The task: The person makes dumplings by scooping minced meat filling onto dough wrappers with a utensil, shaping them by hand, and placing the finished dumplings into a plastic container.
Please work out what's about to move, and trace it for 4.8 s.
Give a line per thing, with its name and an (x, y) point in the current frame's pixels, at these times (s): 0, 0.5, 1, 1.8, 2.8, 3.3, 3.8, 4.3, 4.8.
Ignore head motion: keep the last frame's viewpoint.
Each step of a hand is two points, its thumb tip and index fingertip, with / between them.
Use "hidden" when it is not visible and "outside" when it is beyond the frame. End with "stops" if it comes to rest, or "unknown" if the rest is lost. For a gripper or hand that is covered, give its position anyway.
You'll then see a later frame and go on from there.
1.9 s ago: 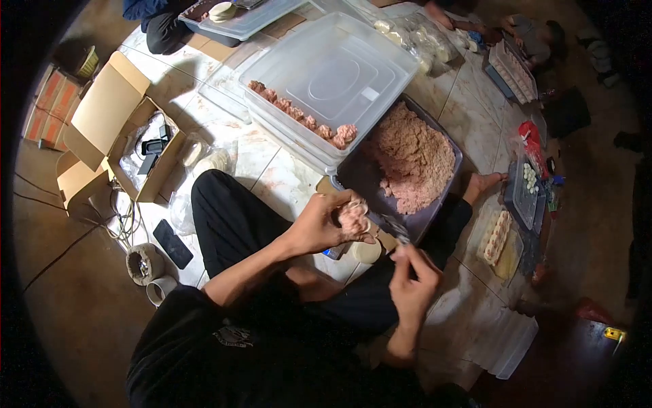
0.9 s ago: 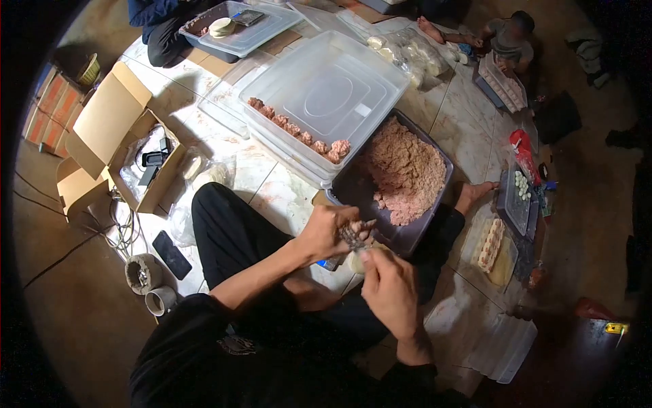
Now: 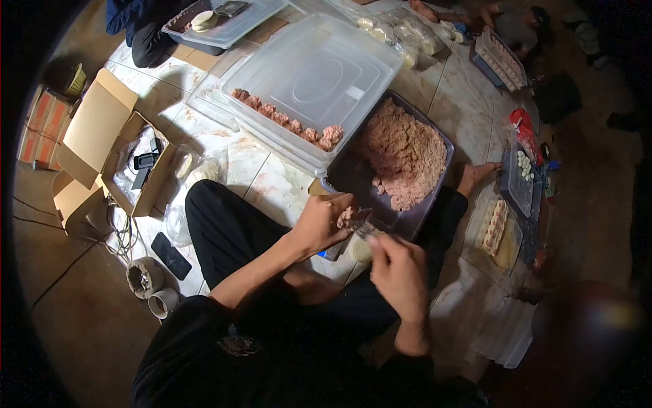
metal fork with blue handle: (371, 236) (408, 236) (394, 241) (365, 240) hidden hidden (362, 211) (386, 186) (350, 224)
open-topped meat dumpling: (346, 217) (322, 215) (353, 223) (324, 229) hidden hidden hidden (325, 233) (325, 233)
open-topped meat dumpling: hidden hidden hidden hidden (346, 225) (322, 223) (335, 195) (313, 205) (335, 208)
left hand: (355, 218)/(342, 210) (345, 229)/(335, 223) (369, 238)/(353, 228) (327, 238)/(331, 226) (352, 220)/(356, 228) (317, 210)/(330, 205) (347, 193)/(349, 188) (300, 185)/(327, 187) (310, 181)/(346, 196)
right hand: (376, 240)/(379, 244) (413, 250)/(412, 244) (400, 248)/(401, 247) (355, 254)/(365, 250) (418, 204)/(417, 204) (409, 203)/(408, 202) (368, 219)/(369, 218) (386, 186)/(388, 189) (349, 230)/(354, 239)

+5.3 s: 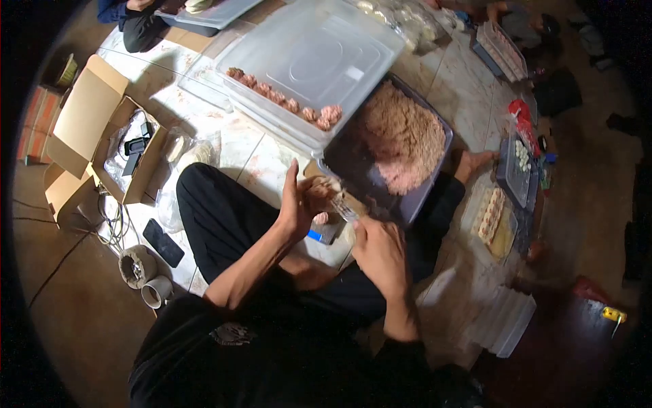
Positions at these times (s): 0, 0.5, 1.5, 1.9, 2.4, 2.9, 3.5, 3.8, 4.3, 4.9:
metal fork with blue handle: (352, 217) (386, 190) (385, 220) (369, 234) (399, 229) (380, 227) (362, 231) (365, 220) (375, 180) (375, 180)
open-topped meat dumpling: (321, 218) (321, 218) (321, 218) (321, 218) (321, 218) (321, 218) (321, 218) (321, 218) (321, 218) (316, 159)
open-topped meat dumpling: (321, 193) (324, 198) (341, 185) (340, 221) (343, 203) (347, 204) (349, 210) (347, 208) (286, 195) (326, 220)
left hand: (291, 160)/(327, 179) (307, 165)/(338, 196) (367, 222)/(359, 189) (363, 224)/(356, 206) (375, 226)/(352, 197) (358, 216)/(345, 212) (356, 218)/(349, 208) (359, 215)/(349, 202) (318, 201)/(297, 205) (322, 229)/(328, 212)
right hand: (358, 220)/(363, 227) (364, 203)/(373, 205) (379, 233)/(378, 228) (368, 239)/(366, 230) (393, 241)/(394, 237) (385, 241)/(387, 248) (379, 238)/(384, 239) (388, 232)/(383, 226) (346, 201)/(351, 188) (339, 97)/(336, 82)

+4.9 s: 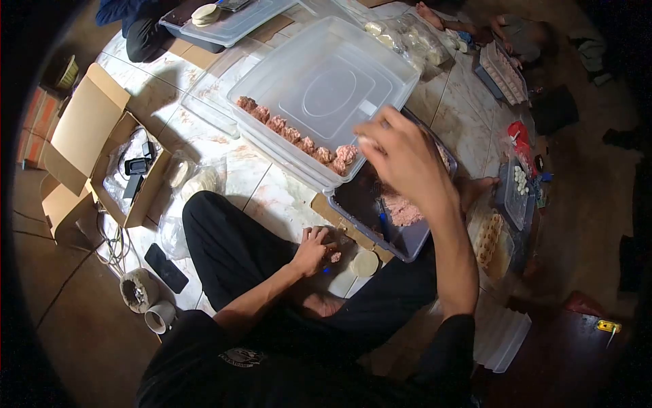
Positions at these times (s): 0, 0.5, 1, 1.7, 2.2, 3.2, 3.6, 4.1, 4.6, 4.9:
metal fork with blue handle: (382, 213) (382, 213) (382, 213) (382, 213) (382, 205) (396, 232) (404, 249) (363, 257) (366, 268) (370, 269)
open-topped meat dumpling: (330, 195) (327, 145) (357, 142) stops
open-topped meat dumpling: (333, 253) (331, 254) (326, 253) (341, 124) (367, 129) stops
open-topped meat dumpling: hidden hidden hidden hidden hidden (343, 256) (364, 232) (336, 233) (335, 248) (334, 254)
left hand: (329, 261)/(335, 245) (300, 215)/(297, 221) (303, 219)/(301, 225) (348, 258)/(345, 251) (368, 272)/(367, 269) (341, 241)/(352, 246) (362, 232)/(361, 224) (316, 203)/(345, 221) (321, 210)/(347, 238) (332, 216)/(353, 248)
right hand: (363, 147)/(360, 131) (325, 144)/(347, 137) (325, 263)/(323, 252) (338, 123)/(352, 120) (378, 213)/(384, 204) (407, 224)/(405, 224) (407, 257)/(404, 254) (366, 264)/(367, 260) (370, 274)/(372, 272) (373, 277)/(374, 274)

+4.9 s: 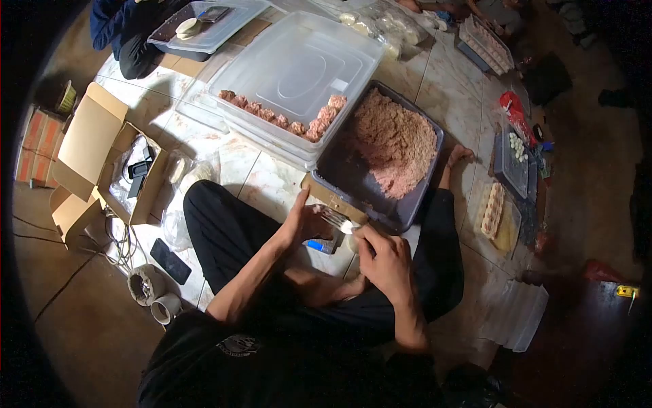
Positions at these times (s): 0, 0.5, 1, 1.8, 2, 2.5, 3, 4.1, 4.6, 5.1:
metal fork with blue handle: (347, 226) (348, 227) (376, 187) (379, 202) (340, 208) (337, 221) (386, 225) (370, 244) (397, 228) (385, 233)
open-topped meat dumpling: (317, 220) (321, 217) (296, 203) (309, 210) (326, 203) (318, 212) (341, 227) (336, 218) (339, 205) (338, 203)
left hand: (310, 183)/(336, 214) (299, 181)/(321, 212) (279, 181)/(306, 190) (295, 189)/(321, 198) (296, 177)/(328, 190) (295, 183)/(327, 198) (329, 213)/(342, 209) (362, 229)/(347, 209) (363, 224)/(343, 206) (366, 224)/(345, 207)
right hand: (356, 239)/(357, 236) (358, 229)/(359, 227) (384, 190)/(386, 191) (386, 208)/(387, 204) (352, 217)/(352, 214) (350, 231)/(351, 227) (358, 216)/(360, 224) (367, 242)/(367, 240) (390, 242)/(388, 235) (384, 242)/(384, 237)

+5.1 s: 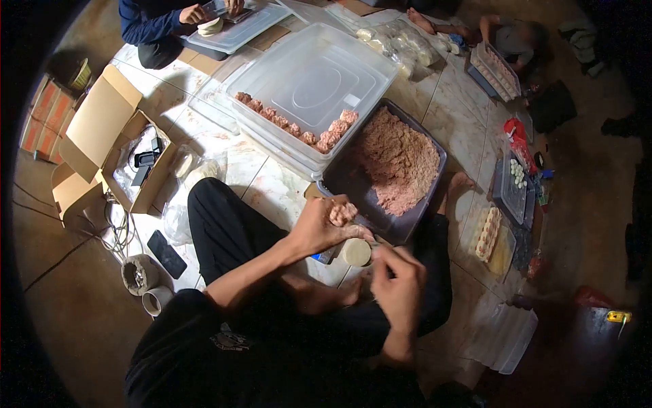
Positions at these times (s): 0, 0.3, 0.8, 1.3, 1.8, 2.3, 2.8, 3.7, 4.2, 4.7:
metal fork with blue handle: (385, 246) (364, 238) (388, 238) (370, 243) (405, 239) (368, 252) (410, 242) (369, 250) hidden hidden
open-topped meat dumpling: (342, 213) (338, 218) (335, 198) (347, 224) (325, 215) (350, 231) (347, 232) (306, 220) (314, 228) (321, 234)
open-topped meat dumpling: hidden hidden hidden hidden hidden hidden hidden hidden (337, 228) (300, 219)
left hand: (368, 236)/(349, 218) (347, 226)/(337, 218) (352, 216)/(340, 209) (346, 232)/(340, 220) (345, 235)/(336, 226) (355, 245)/(352, 232) (353, 247)/(350, 230) (324, 228)/(319, 217) (323, 202)/(343, 215) (305, 218)/(312, 213)
right hand: (383, 254)/(384, 250) (370, 244)/(373, 246) (390, 244)/(393, 244) (379, 244)/(381, 246) (409, 253)/(410, 247) (381, 256)/(382, 256) (410, 255)/(414, 257) (370, 258)/(372, 256) (361, 235)/(364, 233) (400, 203)/(398, 203)

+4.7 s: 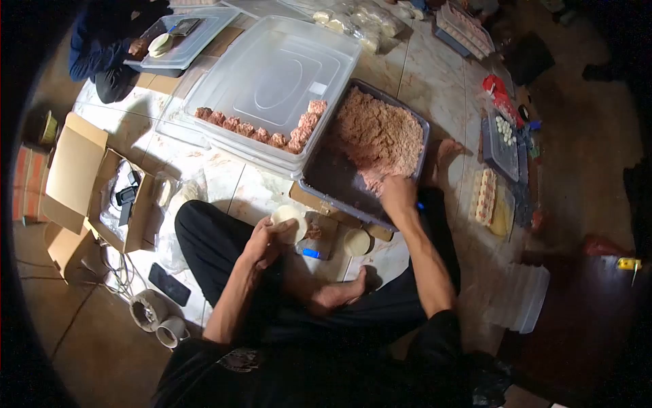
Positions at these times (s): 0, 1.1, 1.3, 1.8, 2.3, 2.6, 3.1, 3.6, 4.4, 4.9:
metal fork with blue handle: hidden (357, 215) (376, 218) (335, 221) (357, 180) (365, 165) (337, 215) (352, 216) (364, 239) (369, 237)
open-topped meat dumpling: (288, 224) (339, 197) (313, 197) (311, 209) (259, 212) (266, 205) (304, 201) (299, 202) (334, 223) (333, 213)
left hand: (293, 222)/(299, 215) (348, 201)/(347, 192) (319, 189)/(319, 195) (273, 188)/(312, 191) (247, 191)/(273, 192) (248, 190)/(278, 187) (271, 178)/(317, 183) (272, 183)/(312, 183) (345, 225)/(339, 209) (355, 228)/(338, 202)
right hand: (389, 185)/(387, 185) (359, 215)/(359, 217) (374, 222)/(376, 213) (340, 224)/(344, 223) (340, 151)/(342, 146) (335, 143)/(340, 152) (341, 216)/(346, 218) (351, 218)/(357, 215) (362, 228)/(359, 221) (373, 243)/(375, 235)

